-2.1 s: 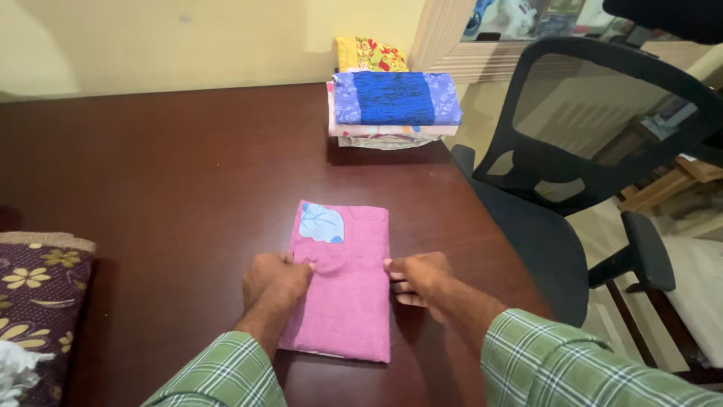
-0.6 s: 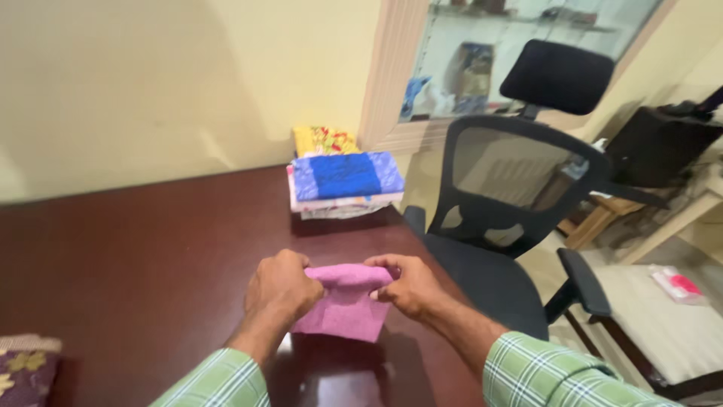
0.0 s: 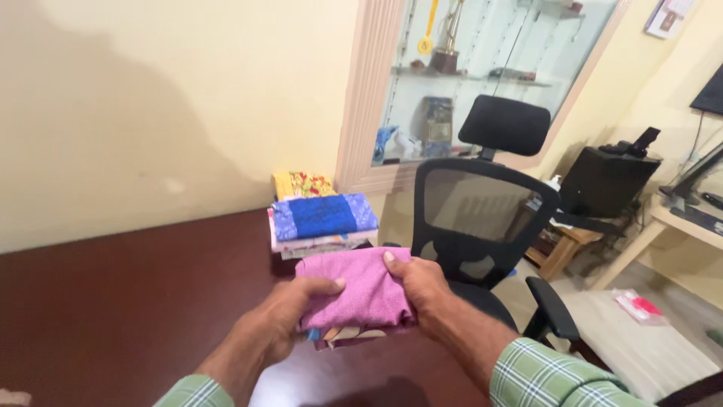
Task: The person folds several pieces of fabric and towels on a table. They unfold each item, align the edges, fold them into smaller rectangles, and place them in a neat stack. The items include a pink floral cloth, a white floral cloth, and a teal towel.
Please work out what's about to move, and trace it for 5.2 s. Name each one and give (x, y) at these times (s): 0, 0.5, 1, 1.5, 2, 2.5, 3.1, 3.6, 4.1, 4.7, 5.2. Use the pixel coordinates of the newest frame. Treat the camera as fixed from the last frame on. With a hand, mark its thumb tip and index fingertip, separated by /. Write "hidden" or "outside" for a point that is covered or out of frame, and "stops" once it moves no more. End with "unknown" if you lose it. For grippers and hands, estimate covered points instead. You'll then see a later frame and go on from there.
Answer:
folded magenta cloth: (355, 292) (342, 236) (333, 206) (337, 199) (337, 211) stops
left hand: (338, 283)/(342, 288) (319, 225)/(316, 233) (320, 222)/(288, 183) (333, 235)/(318, 196) (339, 247)/(323, 213) (340, 255)/(323, 212) (342, 293)/(304, 232) outside/(172, 320) outside unknown
right hand: (385, 255)/(377, 263) (365, 237)/(359, 249) (359, 213)/(366, 196) (349, 226)/(358, 193) (340, 248)/(342, 210) (340, 258)/(342, 210) (340, 300)/(348, 231) outside/(267, 301) outside unknown

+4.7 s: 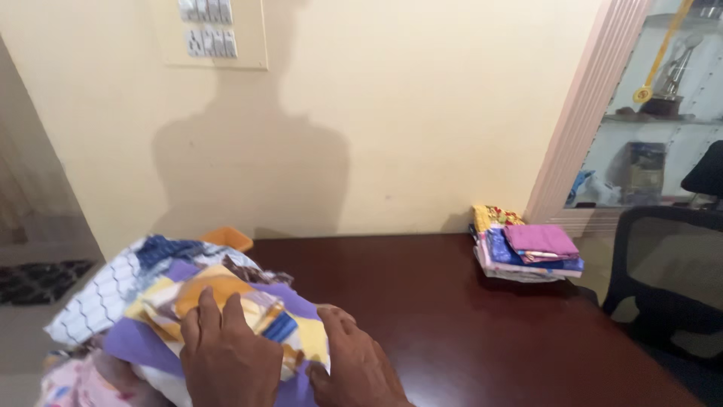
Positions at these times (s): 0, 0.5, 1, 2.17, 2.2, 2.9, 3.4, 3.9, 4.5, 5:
pale pink leaf-print cloth: (85, 384) (85, 384) (133, 374) (133, 363) (129, 356) (347, 212) (551, 233) (583, 276) (598, 275) (580, 280)
left hand: (255, 333)/(234, 294) (206, 329)/(200, 290) (149, 378)/(120, 365) (130, 335)/(153, 340) (127, 324)/(154, 326) (274, 230)/(262, 221) (467, 235)/(425, 230) (565, 215)/(557, 220) (618, 276)/(616, 279) (543, 225)/(535, 231)
right hand: (315, 375)/(320, 310) (251, 341)/(261, 281) (178, 404)/(185, 377) (162, 359)/(169, 356) (163, 348)/(166, 345) (432, 218)/(409, 197) (637, 251)/(599, 224) (658, 256)/(607, 275) (596, 261)/(568, 264) (603, 238)/(588, 241)

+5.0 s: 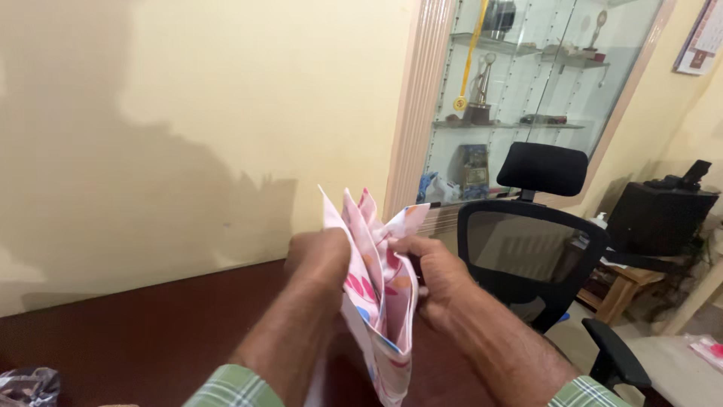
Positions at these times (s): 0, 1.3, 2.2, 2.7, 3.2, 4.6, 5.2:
pale pink leaf-print cloth: (378, 294) (363, 318) (337, 332) (342, 358) (335, 359) (359, 299) (355, 292)
left hand: (338, 240)/(339, 246) (295, 287)/(282, 286) (270, 225)/(280, 222) (275, 308)/(263, 292) outside/(357, 385) (288, 275)/(292, 275) (260, 268)/(275, 257)
right hand: (396, 243)/(388, 247) (422, 228)/(413, 232) (423, 309)/(418, 316) (428, 332)/(430, 336) (410, 380)/(411, 387) (435, 248)/(408, 257) (464, 272)/(434, 265)

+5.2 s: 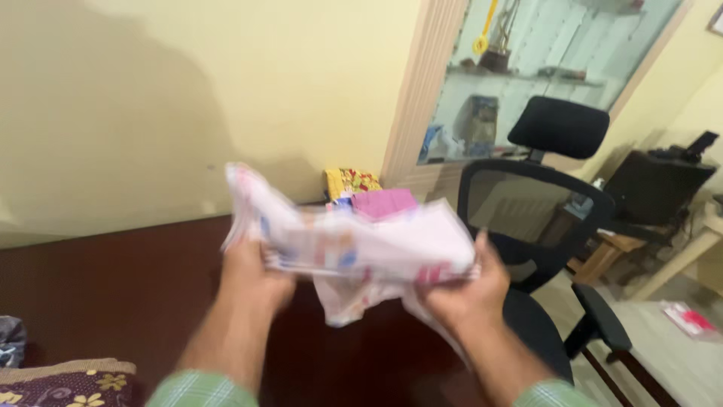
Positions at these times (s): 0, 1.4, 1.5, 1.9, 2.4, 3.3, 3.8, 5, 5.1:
pale pink leaf-print cloth: (356, 249) (309, 330) (308, 332) (301, 344) (293, 356) (293, 326) (295, 192) (314, 377) (317, 374)
left hand: (249, 214)/(266, 203) (371, 379)/(343, 384) (378, 381)/(350, 390) (344, 406)/(348, 394) outside/(255, 402) (213, 237)/(245, 236) (113, 17)/(158, 10) (315, 333)/(317, 332) (311, 331)/(318, 328)
right hand: (479, 237)/(445, 227) (379, 384)/(366, 383) (380, 374)/(370, 375) (403, 372)/(380, 400) outside (381, 239)/(363, 243) (467, 2)/outside (367, 343)/(335, 317) (368, 349)/(334, 317)

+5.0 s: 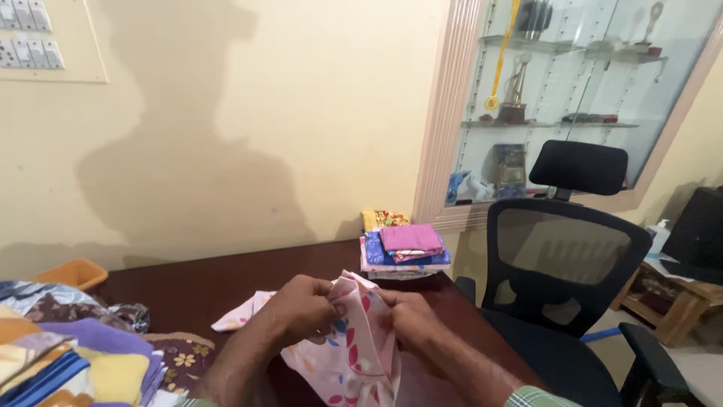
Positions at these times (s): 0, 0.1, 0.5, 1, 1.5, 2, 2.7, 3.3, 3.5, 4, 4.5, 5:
pale pink leaf-print cloth: (345, 345) (346, 342) (348, 341) (358, 337) (367, 321) (393, 283) (417, 268) (425, 235) (420, 239) (397, 225) (420, 221) (400, 208)
left hand: (343, 307)/(346, 310) (341, 305)/(346, 307) (353, 295)/(358, 279) (374, 297)/(382, 291) (376, 261)/(374, 265) (388, 213)/(378, 212) (399, 234)/(395, 242) (382, 241)/(367, 245) (395, 247)/(383, 253) (343, 187)/(341, 188) (373, 252)/(368, 255) (323, 231)/(328, 229)
right hand: (383, 321)/(360, 304) (383, 323)/(358, 302) (388, 320)/(363, 289) (391, 307)/(372, 284) (386, 261)/(381, 260) (404, 195)/(397, 201) (428, 164)/(419, 172) (457, 116)/(453, 122) (455, 109)/(448, 115) (471, 114)/(461, 113) (464, 57)/(453, 58) (490, 58)/(485, 48)

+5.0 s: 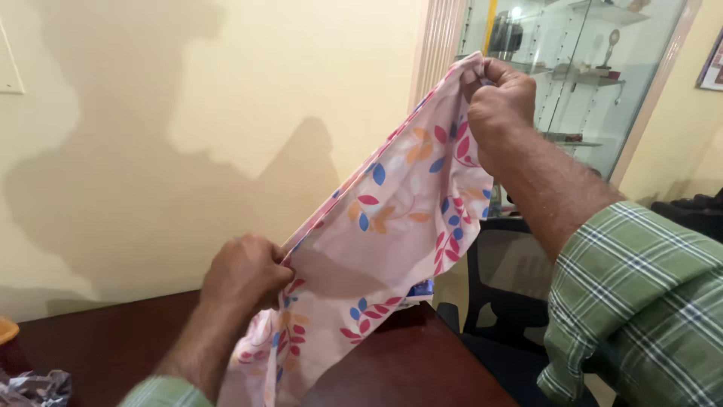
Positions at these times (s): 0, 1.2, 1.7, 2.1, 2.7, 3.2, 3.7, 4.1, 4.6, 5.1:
pale pink leaf-print cloth: (373, 243) (403, 238) (367, 247) (366, 283) (336, 283) (354, 300) (356, 292) (347, 296) (358, 293) (370, 294)
left hand: (283, 273)/(289, 268) (285, 330)/(284, 320) (209, 333)/(205, 317) (195, 316)/(190, 307) (246, 287)/(234, 289) (361, 188)/(360, 188) (347, 163)/(345, 161) (302, 193)/(298, 189) (331, 191)/(325, 188) (364, 226)/(366, 220)
right hand: (466, 76)/(460, 65) (489, 17)/(482, 10) (475, 87)/(475, 81) (495, 119)/(501, 119) (446, 163)/(438, 168) (367, 141)/(362, 144) (414, 239)/(404, 232) (425, 202)/(423, 200) (430, 183)/(426, 173) (400, 146)/(401, 148)

